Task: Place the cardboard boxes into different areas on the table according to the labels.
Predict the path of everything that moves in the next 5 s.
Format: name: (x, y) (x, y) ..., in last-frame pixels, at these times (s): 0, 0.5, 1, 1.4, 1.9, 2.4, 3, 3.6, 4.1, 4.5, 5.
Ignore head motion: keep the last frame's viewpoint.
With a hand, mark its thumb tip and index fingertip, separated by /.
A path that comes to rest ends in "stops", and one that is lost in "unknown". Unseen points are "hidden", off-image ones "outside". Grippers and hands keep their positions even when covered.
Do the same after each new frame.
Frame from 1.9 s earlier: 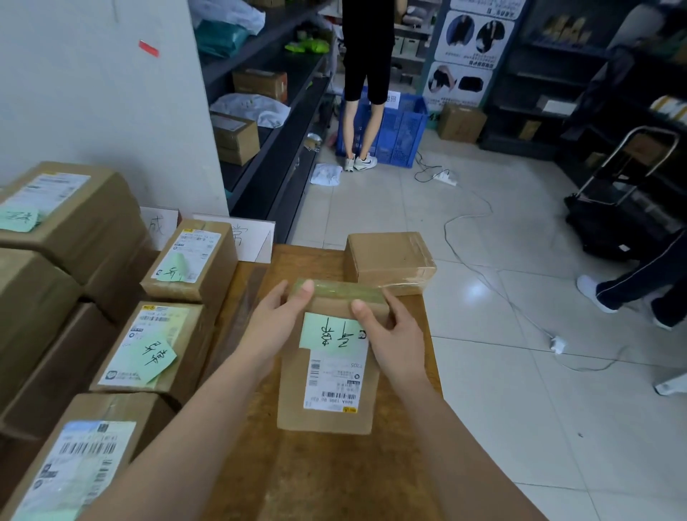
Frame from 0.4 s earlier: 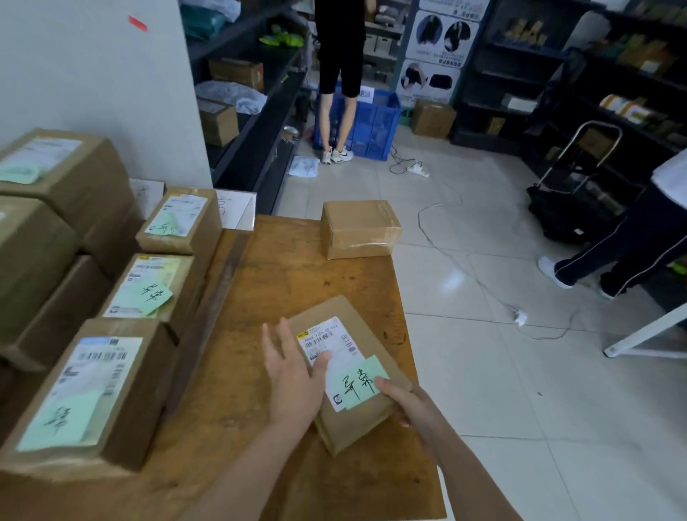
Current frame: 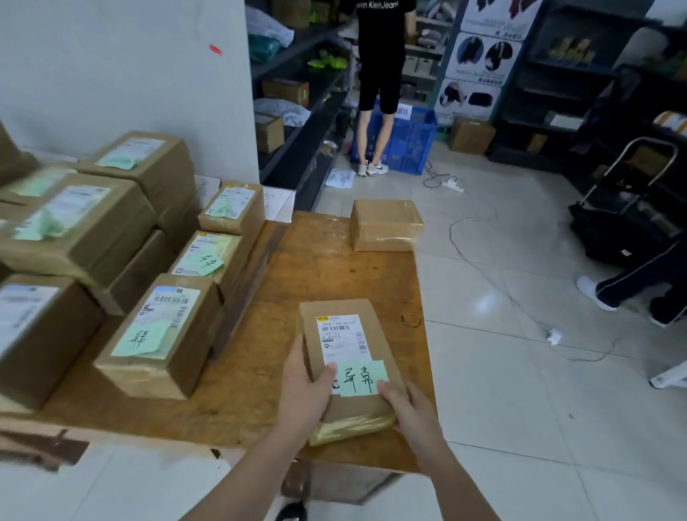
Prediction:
cardboard box with yellowish tape and green 异常 note: (347, 367) (290, 288) (234, 205) (225, 184) (234, 190) (234, 187) (226, 186) stops
small cardboard box with green 待处理 note: (385, 224) (385, 224) (385, 224) (385, 224) (385, 224) (385, 224) (385, 224) (387, 224) (385, 229) (377, 245) (351, 286)
left hand: (334, 364)/(322, 333) (255, 288)/(233, 265) (189, 186)/(187, 164) (184, 159)/(181, 147) (200, 165)/(198, 160) (203, 160)/(202, 152) (296, 179)/(298, 154) (360, 227)/(364, 206) (366, 238)/(364, 210) (353, 216)/(347, 214) (311, 257)/(310, 273)
right hand: (376, 380)/(378, 377) (322, 307)/(331, 290) (243, 194)/(264, 191) (222, 170)/(241, 171) (234, 174)/(249, 175) (240, 171)/(262, 172) (327, 204)/(346, 193) (405, 235)/(413, 224) (407, 245)/(418, 232) (410, 220)/(416, 212) (368, 226)/(367, 224)

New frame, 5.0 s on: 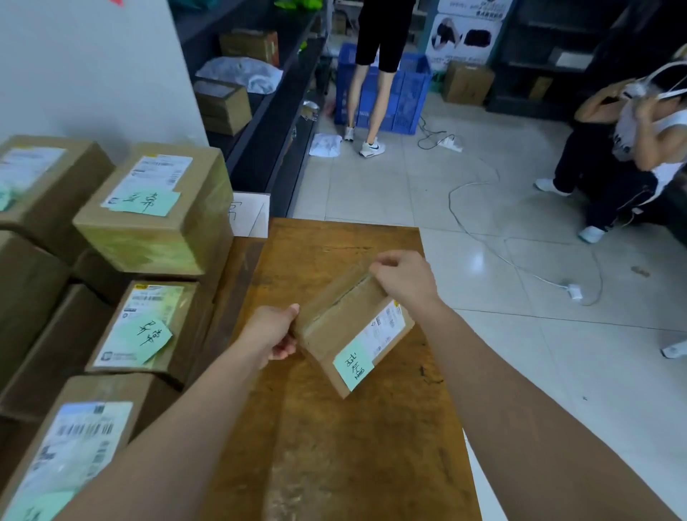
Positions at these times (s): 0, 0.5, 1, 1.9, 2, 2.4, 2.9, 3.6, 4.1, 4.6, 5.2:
small cardboard box with green 待处理 note: (352, 325) (329, 340) (319, 354) outside outside outside hidden outside outside outside outside
left hand: (296, 305)/(297, 328) (340, 377)/(295, 298) (297, 375)/(274, 342) unknown
right hand: (373, 263)/(371, 256) (356, 289)/(367, 273) (354, 371)/(350, 363) outside outside unknown

